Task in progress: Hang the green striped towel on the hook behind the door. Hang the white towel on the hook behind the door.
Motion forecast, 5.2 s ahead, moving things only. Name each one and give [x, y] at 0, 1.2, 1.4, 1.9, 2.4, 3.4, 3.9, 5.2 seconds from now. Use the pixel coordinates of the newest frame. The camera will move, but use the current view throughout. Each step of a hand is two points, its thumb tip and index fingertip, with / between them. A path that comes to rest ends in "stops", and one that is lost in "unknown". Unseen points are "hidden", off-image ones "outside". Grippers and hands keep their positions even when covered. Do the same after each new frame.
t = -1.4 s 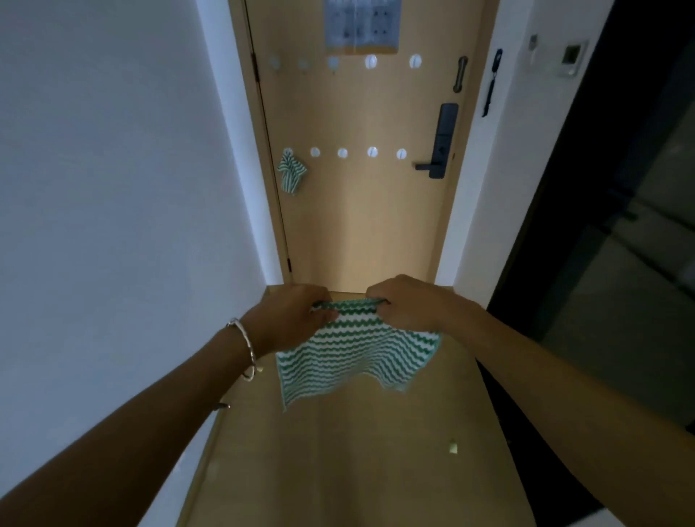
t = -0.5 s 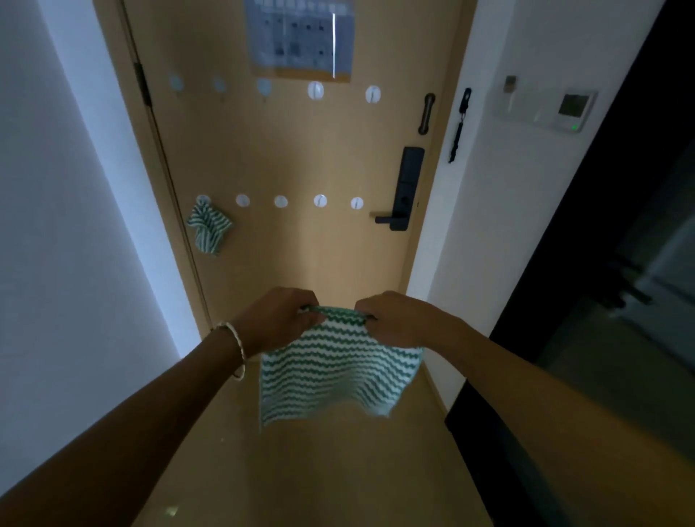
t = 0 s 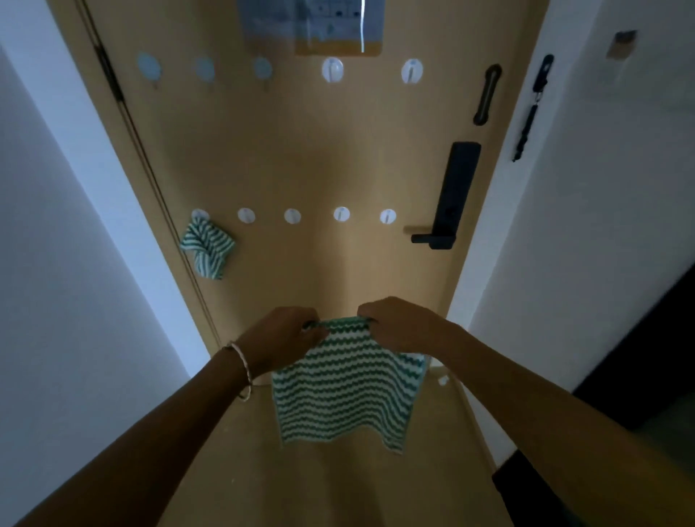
dark green striped towel: [345, 382] [242, 238] [250, 234] [249, 236] [253, 244] [249, 241] [249, 241] hidden
left hand: [329, 327]/[316, 339] [224, 207]/[221, 209] [221, 212]/[227, 217] [237, 219]/[234, 226] [240, 220]/[244, 226] [258, 280]/[251, 281] [265, 337]/[264, 345] outside
right hand: [364, 326]/[367, 340] [244, 215]/[243, 220] [235, 206]/[240, 215] [244, 220]/[239, 214] [245, 228]/[245, 228] [271, 273]/[271, 282] [266, 315]/[265, 324] outside

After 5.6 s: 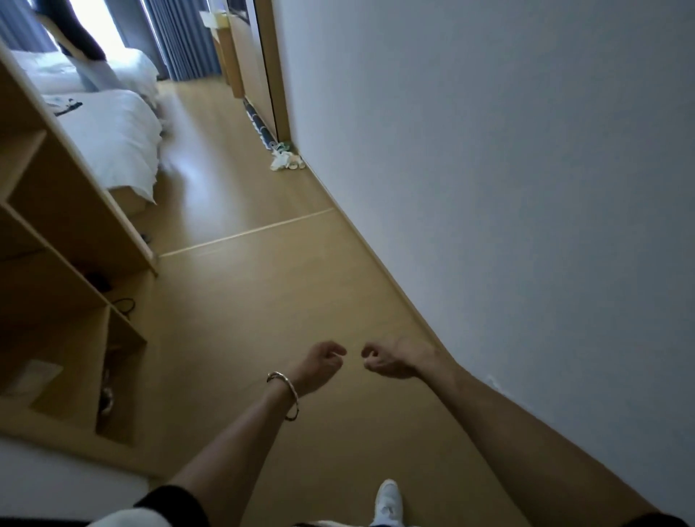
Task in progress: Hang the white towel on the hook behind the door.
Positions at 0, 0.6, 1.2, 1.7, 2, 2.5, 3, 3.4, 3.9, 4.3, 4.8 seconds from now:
left hand: [336, 358]/[341, 353] [349, 271]/[352, 271] [289, 197]/[295, 200] [279, 159]/[284, 162] [267, 121]/[270, 124] [259, 103]/[262, 106] [255, 77]/[258, 80] [244, 62]/[247, 64] [239, 48]/[240, 50] stops
right hand: [365, 358]/[362, 350] [386, 269]/[381, 271] [314, 199]/[312, 205] [302, 162]/[301, 167] [285, 126]/[282, 132] [280, 108]/[277, 114] [274, 82]/[272, 88] [259, 68]/[256, 72] [251, 52]/[248, 57] stops

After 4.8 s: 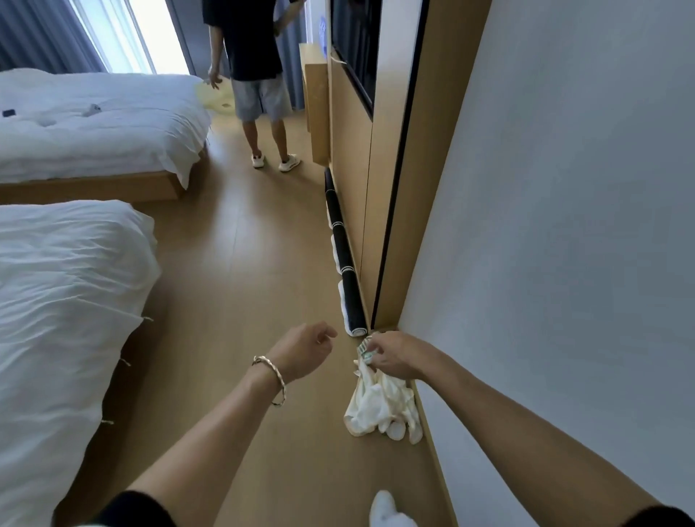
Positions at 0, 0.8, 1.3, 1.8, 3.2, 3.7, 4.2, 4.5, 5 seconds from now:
light green striped towel: [367, 350] [367, 350] [367, 350] [367, 350] [376, 224] [430, 184] [563, 285] outside hidden
left hand: [326, 339]/[335, 336] [338, 288]/[343, 289] [340, 327]/[345, 325] [352, 360]/[357, 357] [380, 190]/[378, 191] [416, 129]/[425, 128] [535, 188]/[524, 194] outside unknown
right hand: [374, 362]/[370, 354] [376, 303]/[368, 308] [364, 336]/[360, 338] [376, 369]/[377, 362] [384, 181]/[388, 185] [455, 122]/[455, 128] [647, 260]/[647, 261] unknown

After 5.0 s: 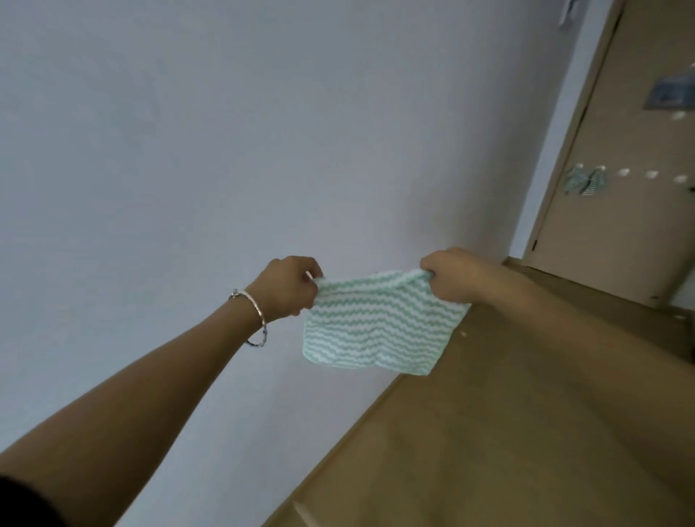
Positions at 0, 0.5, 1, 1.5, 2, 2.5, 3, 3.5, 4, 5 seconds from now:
light green striped towel: [380, 323] [493, 315] [514, 244] [574, 246] [616, 230] [653, 217] [683, 215] outside outside [675, 174]
left hand: [308, 284]/[323, 287] [453, 253]/[448, 264] [498, 220]/[490, 239] [542, 219]/[548, 223] [606, 220]/[599, 217] [641, 207]/[627, 209] [674, 206]/[662, 211] outside/[686, 198] [693, 184]/[677, 189] [658, 167]/[656, 170]
right hand: [435, 278]/[430, 286] [522, 273]/[524, 284] [539, 230]/[556, 252] [591, 230]/[604, 236] [627, 223]/[642, 233] [664, 210]/[678, 218] outside outside outside [670, 169]/[675, 172]

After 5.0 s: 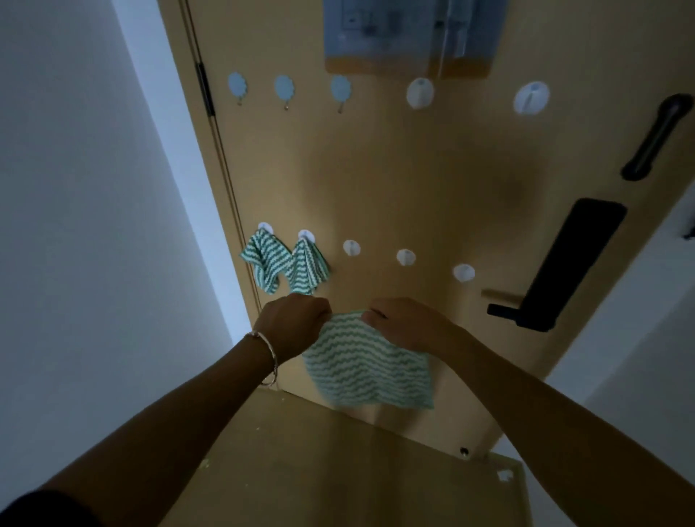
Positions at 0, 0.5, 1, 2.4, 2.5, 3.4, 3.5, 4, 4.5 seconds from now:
light green striped towel: [367, 364] [359, 329] [364, 303] [347, 315] [341, 306] [333, 287] [333, 287] [333, 287] hidden
left hand: [325, 307]/[328, 310] [323, 256]/[328, 254] [327, 252]/[329, 254] [339, 285]/[339, 268] [345, 292]/[343, 276] [313, 363]/[300, 349] [295, 386]/[278, 374] outside unknown
right hand: [361, 313]/[379, 330] [352, 254]/[350, 260] [353, 244]/[350, 240] [351, 268]/[352, 271] [353, 281]/[353, 282] [312, 343]/[310, 349] [292, 361]/[291, 369] outside unknown

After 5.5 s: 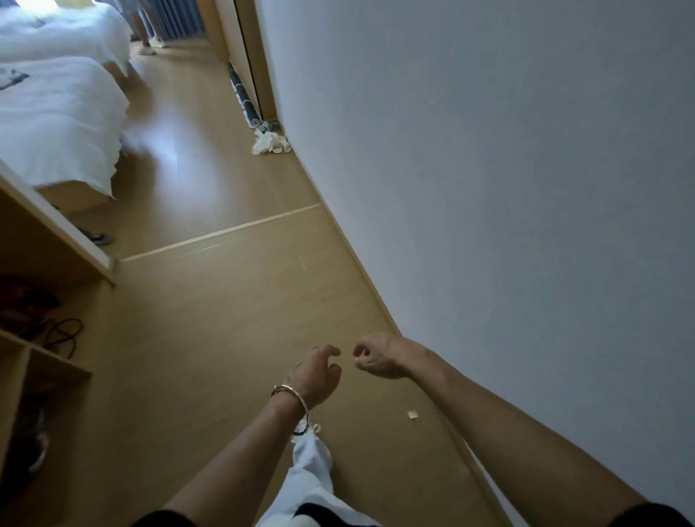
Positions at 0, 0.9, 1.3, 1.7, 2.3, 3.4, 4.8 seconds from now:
left hand: [336, 362]/[340, 347] [240, 225]/[246, 220] [210, 183]/[213, 179] [206, 128]/[209, 127] [215, 89]/[219, 89] [210, 38]/[212, 41] [209, 34]/[212, 37]
right hand: [355, 356]/[354, 351] [252, 223]/[255, 227] [219, 178]/[220, 182] [221, 120]/[221, 126] [236, 90]/[237, 98] [219, 41]/[220, 48] [222, 32]/[224, 40]

